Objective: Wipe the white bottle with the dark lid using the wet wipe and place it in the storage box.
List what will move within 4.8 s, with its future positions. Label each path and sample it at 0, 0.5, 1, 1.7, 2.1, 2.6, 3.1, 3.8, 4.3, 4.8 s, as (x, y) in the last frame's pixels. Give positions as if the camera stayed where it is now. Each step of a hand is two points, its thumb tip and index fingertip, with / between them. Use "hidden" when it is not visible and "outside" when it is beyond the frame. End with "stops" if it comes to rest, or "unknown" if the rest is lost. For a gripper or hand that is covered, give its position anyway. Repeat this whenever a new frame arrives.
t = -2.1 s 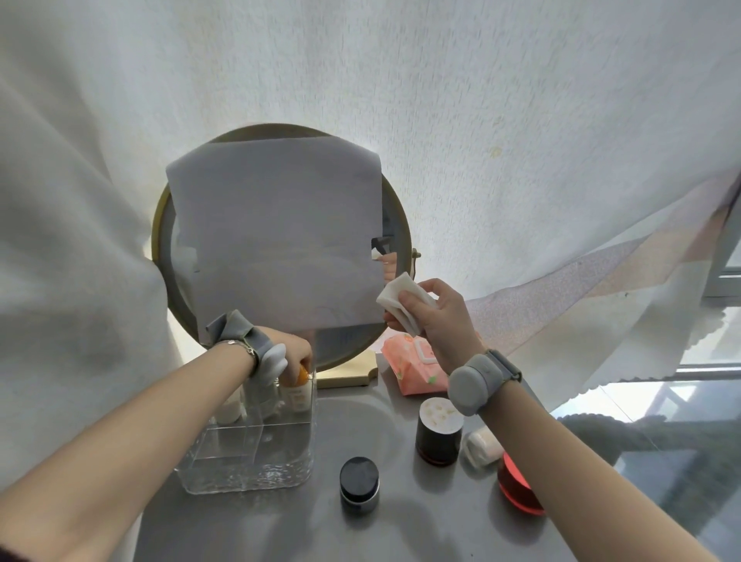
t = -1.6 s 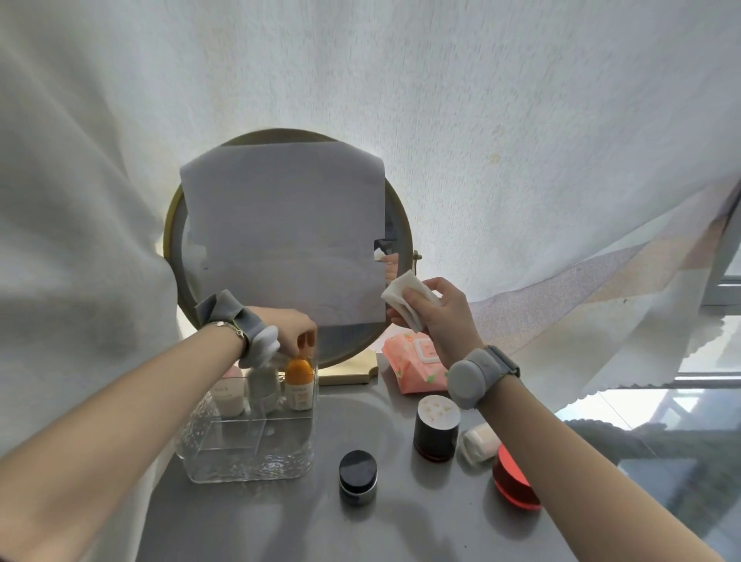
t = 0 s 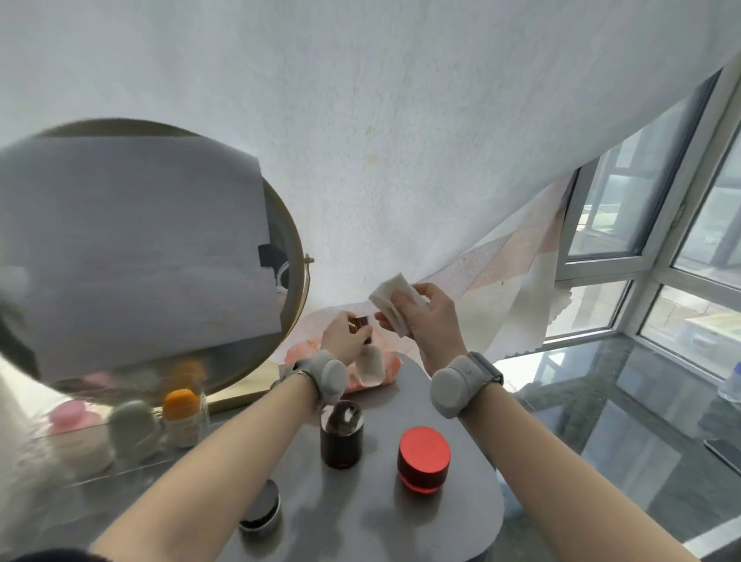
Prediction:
white wet wipe: (394, 301) (267, 290) (181, 298) (186, 271) (252, 285) (210, 293) (167, 339) (195, 293) (204, 323) (175, 313)
white bottle with dark lid: (368, 357) (221, 291) (111, 291) (122, 270) (146, 290) (145, 321) (117, 322) (140, 354) (121, 326) (107, 299)
left hand: (370, 327)/(361, 322) (233, 255)/(214, 237) (131, 253)/(124, 253) (151, 245)/(151, 245) (134, 250)/(136, 242) (149, 276)/(160, 272) (142, 265)/(160, 261) (194, 384)/(187, 272) (157, 323)/(147, 249) (147, 280)/(154, 253)
right hand: (393, 291)/(397, 293) (257, 286)/(258, 282) (168, 288)/(183, 293) (172, 258)/(191, 269) (250, 271)/(249, 284) (196, 280)/(204, 287) (151, 329)/(166, 319) (174, 284)/(165, 309) (171, 322)/(132, 352) (167, 292)/(151, 300)

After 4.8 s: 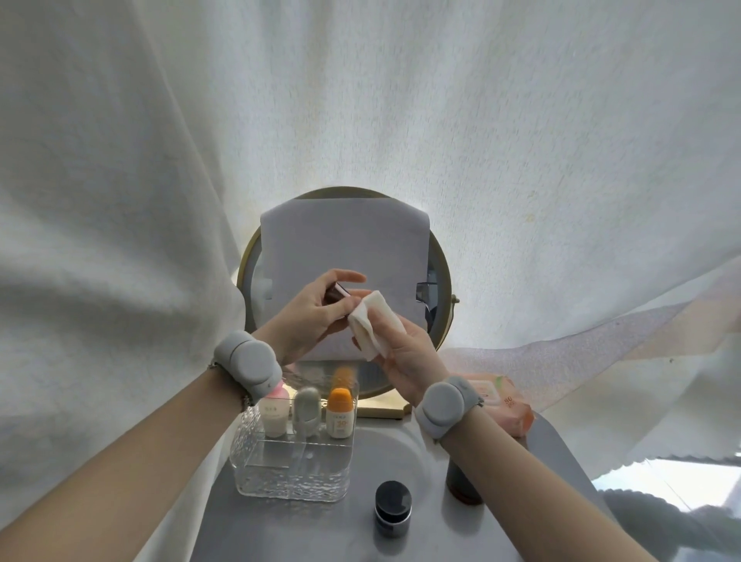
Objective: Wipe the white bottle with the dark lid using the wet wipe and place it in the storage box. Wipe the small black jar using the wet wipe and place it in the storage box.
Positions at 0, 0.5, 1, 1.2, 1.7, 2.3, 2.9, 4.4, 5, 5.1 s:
white wet wipe: (372, 323) (395, 328) (385, 330) (390, 347) (378, 355) (402, 364) (405, 365) (390, 368) (423, 350) (431, 336)
white bottle with dark lid: (348, 305) (356, 317) (357, 330) (355, 331) (272, 396) (278, 424) (272, 449) stops
small black-lidded jar: (393, 508) (393, 508) (393, 508) (393, 508) (393, 508) (393, 508) (393, 508) (384, 340) (376, 347) (376, 344)
left hand: (360, 297)/(365, 279) (338, 296)/(334, 278) (346, 318)/(353, 302) (339, 312)/(341, 301) (297, 370)/(266, 367) (294, 395)/(271, 399) (316, 376)/(289, 365) (388, 381)/(396, 332) (377, 382)/(385, 329) (376, 379)/(384, 325)
right hand: (371, 307)/(356, 312) (385, 315)/(373, 321) (376, 317)/(370, 320) (374, 337)/(374, 337) (374, 356)/(371, 354) (396, 361)/(396, 359) (396, 361)/(395, 361) (381, 366)/(383, 351) (413, 338)/(397, 340) (428, 323)/(406, 321)

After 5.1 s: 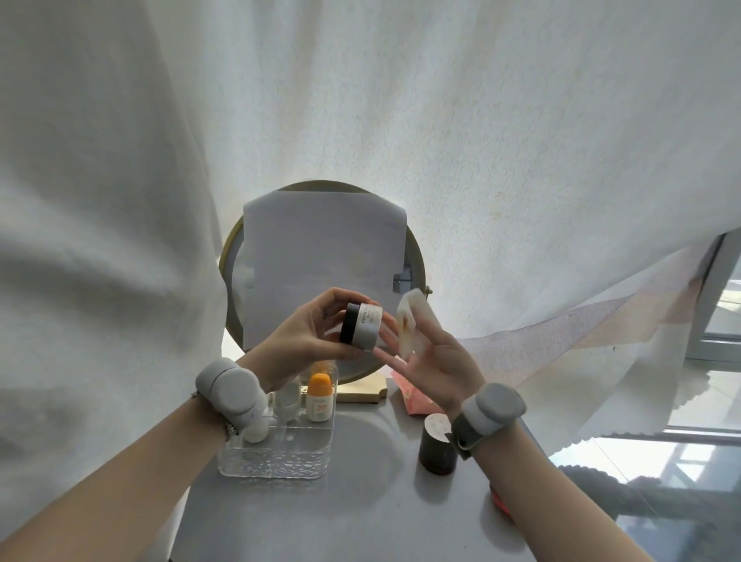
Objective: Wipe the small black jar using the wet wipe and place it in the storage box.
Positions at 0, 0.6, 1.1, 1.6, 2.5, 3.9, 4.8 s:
white wet wipe: (410, 320) (358, 317) (400, 327) (380, 335) (365, 325) (386, 310) (362, 359)
small black-lidded jar: (361, 326) (368, 328) (374, 330) (366, 314) hidden (380, 327) (290, 404)
left hand: (361, 357)/(368, 309) (366, 357)/(373, 312) (371, 363)/(378, 314) (376, 347)/(375, 301) (377, 349)/(377, 309) (379, 353)/(373, 283) (258, 424)/(240, 424)
right hand: (407, 308)/(386, 307) (352, 312)/(356, 308) (386, 325)/(383, 328) (373, 329)/(374, 319) (355, 318)/(357, 313) (372, 309)/(360, 312) (357, 352)/(349, 354)

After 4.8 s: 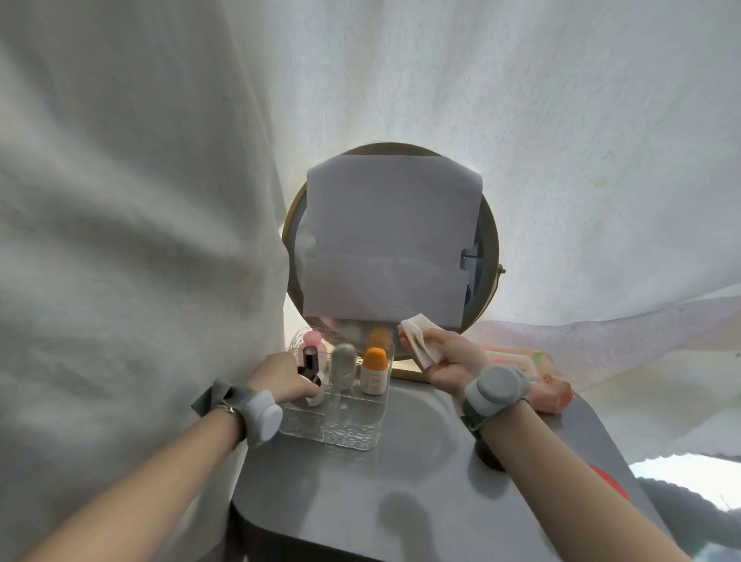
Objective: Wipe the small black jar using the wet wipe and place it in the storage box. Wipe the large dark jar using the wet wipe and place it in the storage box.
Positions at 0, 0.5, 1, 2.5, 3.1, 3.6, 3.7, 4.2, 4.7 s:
white wet wipe: (420, 338) (430, 347) (465, 346) (503, 326) (441, 288) (447, 309) (448, 304) (493, 295) (481, 281)
small black-lidded jar: (340, 381) (308, 401) (309, 418) stops
large dark jar: (489, 453) (489, 453) (489, 453) (468, 327) (437, 315) (428, 309) (429, 307) (450, 295) (456, 293)
left hand: (313, 390)/(296, 388) (316, 406)/(289, 378) (350, 355)/(333, 346) (471, 368)/(470, 318) (438, 347)/(441, 293) (448, 341)/(446, 285) (449, 340)/(448, 284) (446, 315)/(450, 282) (444, 292)/(447, 263)
right hand: (415, 331)/(406, 331) (423, 338)/(418, 341) (459, 337)/(451, 340) (495, 323)/(499, 320) (439, 282)/(441, 279) (437, 307)/(450, 304) (439, 299)/(447, 298) (496, 282)/(468, 270) (472, 279)/(468, 271)

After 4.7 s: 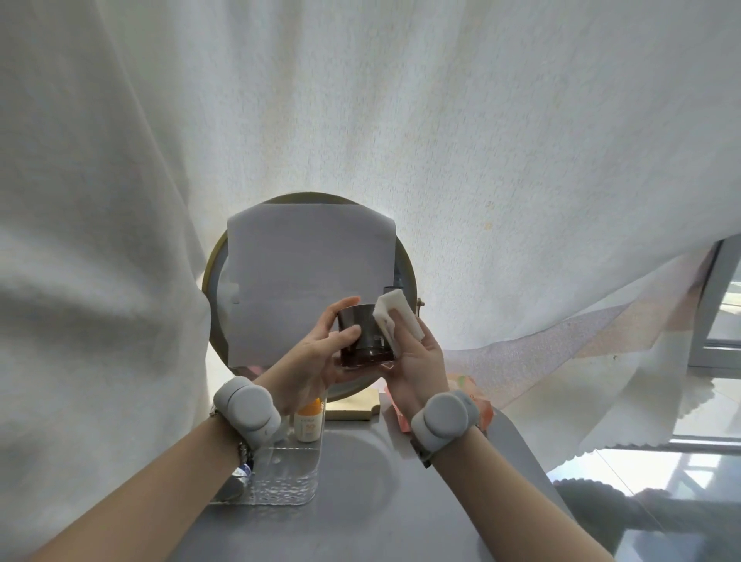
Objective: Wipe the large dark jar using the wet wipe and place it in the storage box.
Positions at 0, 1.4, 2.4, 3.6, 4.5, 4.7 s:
white wet wipe: (396, 317) (399, 323) hidden (383, 399) (398, 403) (407, 404)
large dark jar: (365, 335) (360, 328) (363, 343) (293, 417) (300, 449) (299, 451)
left hand: (363, 331)/(366, 303) (367, 363)/(358, 301) (364, 352)/(363, 320) (305, 434)/(290, 390) (318, 448)/(293, 412) (337, 411)/(322, 386)
right hand: (387, 317)/(384, 310) (389, 318)/(352, 329) (358, 349)/(335, 351) (376, 397)/(372, 386) (389, 400)/(385, 397) (401, 396)/(396, 395)

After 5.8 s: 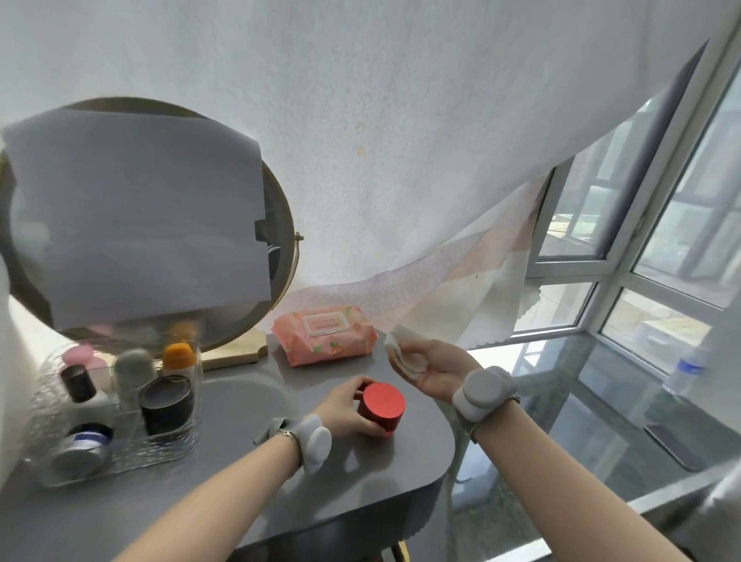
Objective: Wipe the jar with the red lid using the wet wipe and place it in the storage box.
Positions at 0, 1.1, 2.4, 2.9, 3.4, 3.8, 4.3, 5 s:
white wet wipe: (403, 356) (209, 259) (227, 294) (240, 281) (243, 276) (244, 297) (249, 299) (244, 319)
jar with red lid: (381, 408) (159, 290) (166, 301) (178, 294) (185, 270) (186, 277) (187, 278) (146, 297)
left hand: (386, 432)/(379, 388) (195, 329)/(169, 265) (190, 345)/(188, 272) (196, 314)/(205, 272) (210, 312)/(203, 249) (199, 329)/(203, 264) (205, 299)/(215, 256) (172, 315)/(152, 254)
right hand: (393, 344)/(387, 337) (200, 255)/(201, 267) (201, 273)/(172, 294) (209, 271)/(180, 287) (218, 258)/(192, 283) (207, 272)/(167, 290) (204, 291)/(181, 292) (232, 322)/(215, 317)

